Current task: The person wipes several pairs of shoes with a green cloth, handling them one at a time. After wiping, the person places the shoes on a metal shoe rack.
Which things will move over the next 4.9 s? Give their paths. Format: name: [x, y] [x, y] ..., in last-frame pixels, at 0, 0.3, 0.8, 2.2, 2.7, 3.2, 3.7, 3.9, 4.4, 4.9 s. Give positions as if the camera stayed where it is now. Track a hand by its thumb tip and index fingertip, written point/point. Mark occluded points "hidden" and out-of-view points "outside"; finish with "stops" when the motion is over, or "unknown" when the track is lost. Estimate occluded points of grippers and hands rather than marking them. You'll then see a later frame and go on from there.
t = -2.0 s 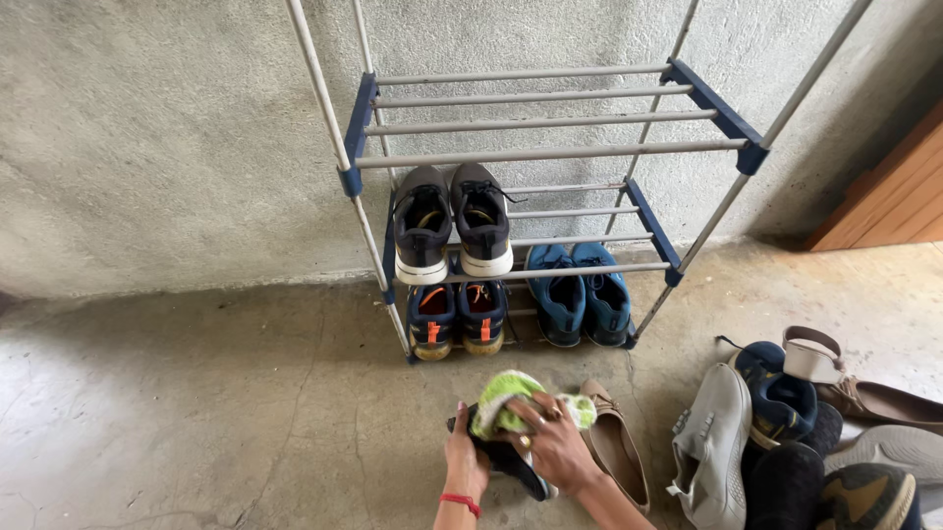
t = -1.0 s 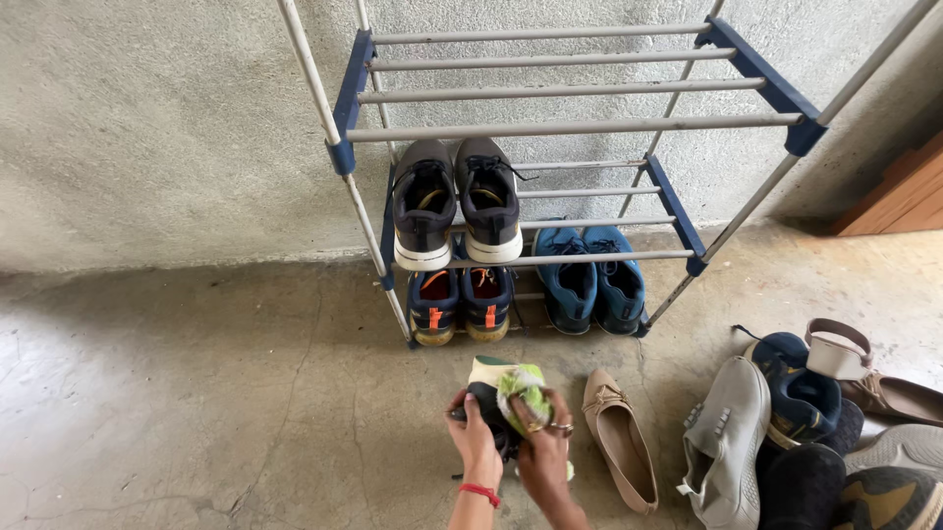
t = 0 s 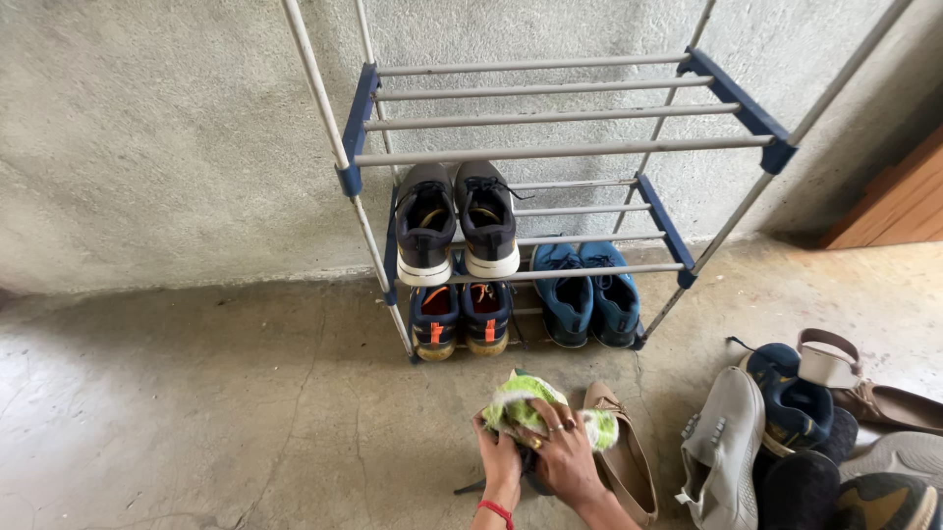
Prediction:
green and white cloth: [528, 402] [614, 392] [570, 493] [564, 505] [634, 508] [670, 412] [631, 320] [638, 286] [638, 260] [639, 259]
black sneaker with cream sole: [523, 453] [546, 468] [536, 444] [538, 452] [588, 388] [609, 306] [589, 242] [584, 232] [582, 213] [581, 226]
left hand: [501, 412]/[497, 407] [522, 438]/[513, 423] [540, 501]/[560, 484] [530, 474]/[506, 436] [558, 435]/[530, 392] [573, 374]/[564, 317] [598, 309]/[588, 245] [604, 286]/[594, 250] [601, 271]/[589, 237] [566, 288]/[547, 246]
right hand: [555, 437]/[534, 418] [622, 414]/[612, 390] [582, 492]/[580, 469] [548, 493]/[567, 492] [615, 434]/[629, 430] [639, 338]/[651, 328] [611, 260]/[622, 260] [625, 235]/[634, 233] [599, 272]/[616, 225] [636, 297]/[634, 243]

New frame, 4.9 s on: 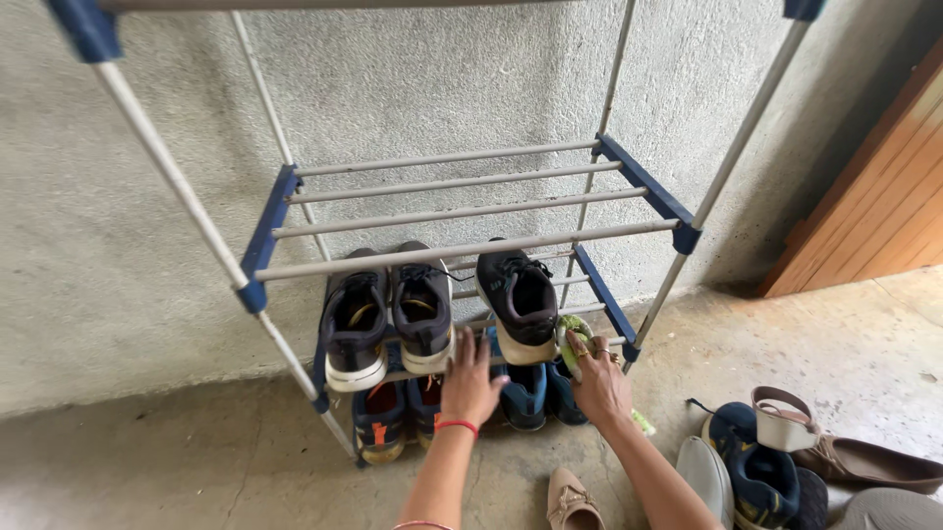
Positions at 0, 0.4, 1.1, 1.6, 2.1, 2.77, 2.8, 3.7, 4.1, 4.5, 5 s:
green and white cloth: [576, 343] [588, 364] [638, 461] [834, 502] outside outside outside outside outside outside outside
left hand: [506, 378]/[483, 334] [463, 419]/[446, 361] [434, 504]/[415, 415] outside/[646, 466] outside/[770, 522] outside/[683, 504] outside/[676, 502] outside/[724, 508] outside outside outside
right hand: [577, 383]/[569, 327] [618, 406]/[573, 362] [672, 519]/[623, 453] outside/[818, 490] outside outside outside outside outside outside outside

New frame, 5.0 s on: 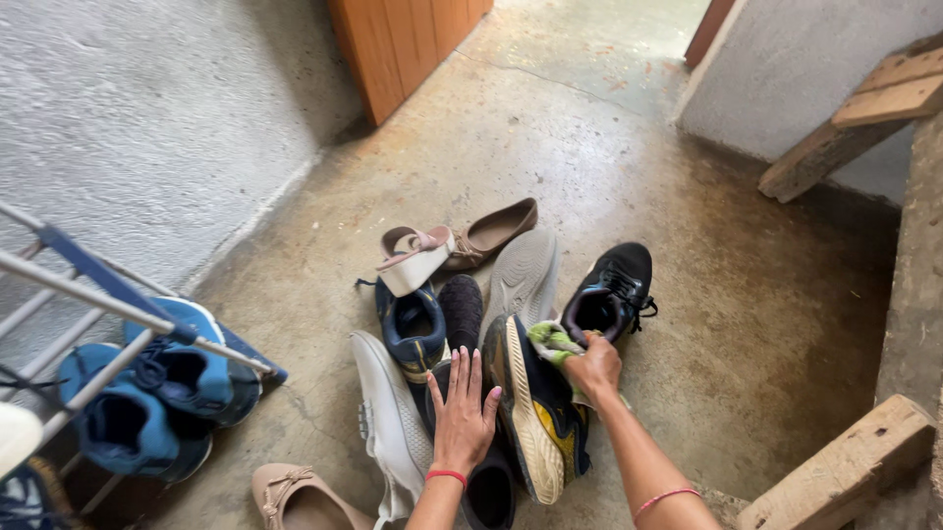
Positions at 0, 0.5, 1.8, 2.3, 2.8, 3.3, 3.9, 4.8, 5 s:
green and white cloth: [556, 346] [473, 421] outside outside outside outside outside outside hidden
black sneaker with cream sole: [610, 297] [529, 263] outside outside outside outside outside outside outside
left hand: [497, 391]/[473, 353] [368, 422]/[331, 396] outside outside outside outside outside unknown
right hand: [565, 353]/[578, 337] [510, 424]/[505, 383] outside outside outside outside outside outside unknown

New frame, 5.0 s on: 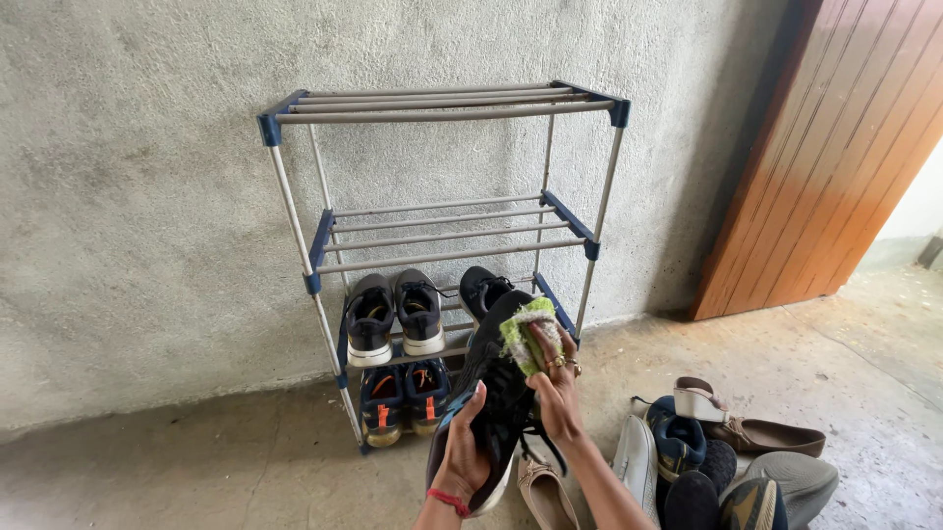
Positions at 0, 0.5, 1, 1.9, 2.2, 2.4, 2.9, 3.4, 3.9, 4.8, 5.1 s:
green and white cloth: [529, 331] [506, 427] [519, 364] [551, 510] [546, 495] [531, 490] [474, 486] [455, 443] [490, 484] [468, 502] [469, 499]
black sneaker with cream sole: [492, 395] [478, 367] [490, 375] [498, 483] [494, 511] [482, 515] [441, 510] [441, 496] [426, 487] [425, 474] [432, 463]
left hand: [480, 384]/[503, 375] [434, 369]/[473, 363] [449, 362]/[483, 352] [514, 430]/[500, 452] [483, 456]/[478, 448] [469, 470]/[462, 462] [435, 503]/[420, 486] [444, 485]/[430, 469] [412, 484]/[392, 480] [412, 467]/[404, 464] [420, 458]/[407, 451]
right hand: [530, 383]/[533, 327] [518, 465]/[501, 435] [521, 409]/[519, 364] [558, 494]/[550, 454] [549, 487]/[555, 450] [530, 484]/[530, 441] [486, 513]/[479, 467] [458, 473]/[453, 440] [500, 521]/[483, 495] [467, 527]/[474, 492] [468, 520]/[476, 491]

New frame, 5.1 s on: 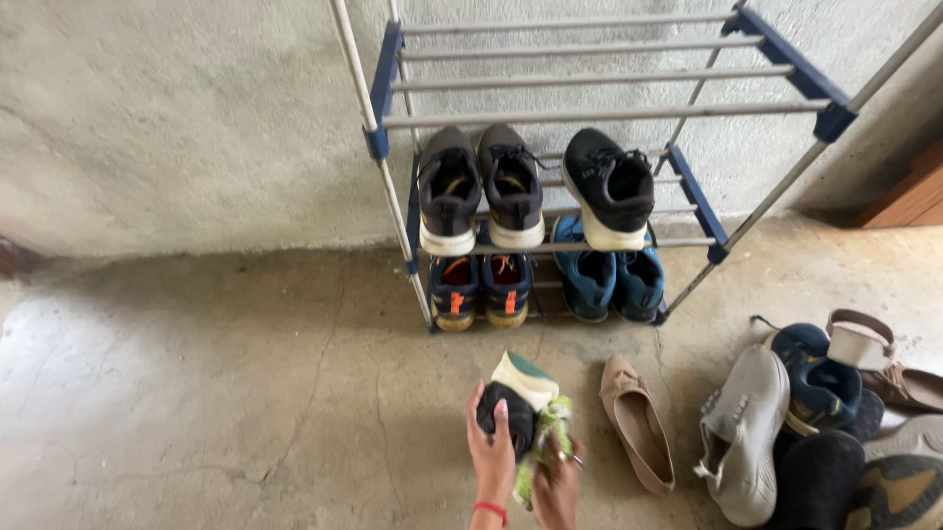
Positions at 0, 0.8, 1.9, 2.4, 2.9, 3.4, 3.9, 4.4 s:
green and white cloth: [548, 436] [577, 376] [621, 479] [596, 389] [559, 372] [552, 351] [596, 451] [634, 431]
black sneaker with cream sole: [513, 405] [519, 456] [537, 392] [541, 384] [515, 399] [510, 392] [509, 374] [574, 369]
left hand: [498, 399]/[480, 382] [559, 461]/[534, 411] [523, 389]/[544, 363] [570, 405]/[580, 388] [561, 399]/[564, 384] [564, 404]/[571, 391] [458, 382]/[516, 337] [590, 381]/[604, 377]
right hand: [546, 459]/[557, 429] [584, 392]/[582, 363] [604, 482]/[625, 438] [616, 430]/[603, 399] [613, 385]/[585, 375] [606, 374]/[568, 344] [574, 459]/[596, 393] [615, 434]/[644, 394]

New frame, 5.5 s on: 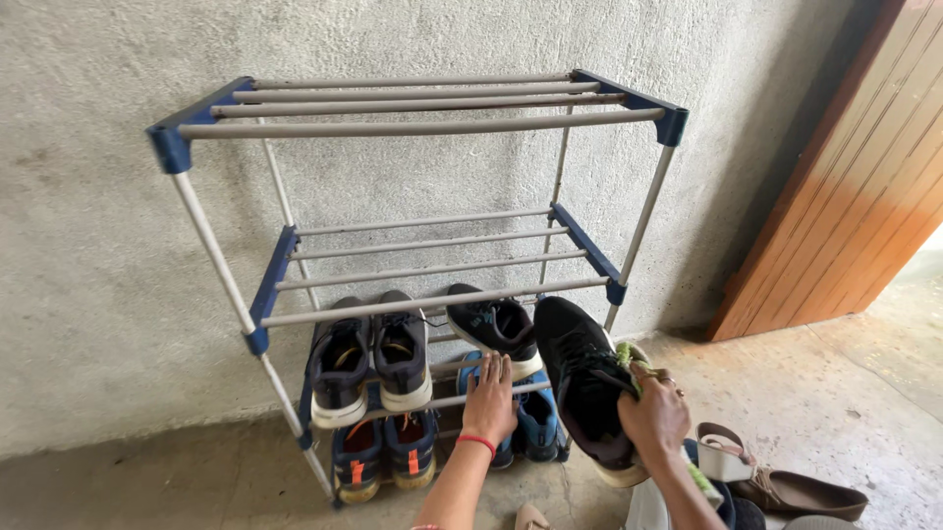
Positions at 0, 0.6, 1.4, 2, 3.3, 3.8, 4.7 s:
green and white cloth: [634, 365] [618, 375] [550, 334] [551, 331] [573, 523] outside outside
black sneaker with cream sole: [494, 327] [493, 325] [459, 333] [458, 335] [464, 340] stops
black sneaker with cream sole: [589, 386] [571, 387] [517, 343] [515, 345] [519, 338] stops
left hand: [510, 402]/[503, 358] [507, 352]/[510, 338] [474, 370]/[475, 362] [485, 375]/[482, 358] outside/[395, 518] outside outside/[700, 529]
right hand: [636, 399]/[636, 364] [614, 410]/[622, 377] [541, 344]/[552, 329] [531, 341]/[555, 332] outside/[571, 525] outside outside

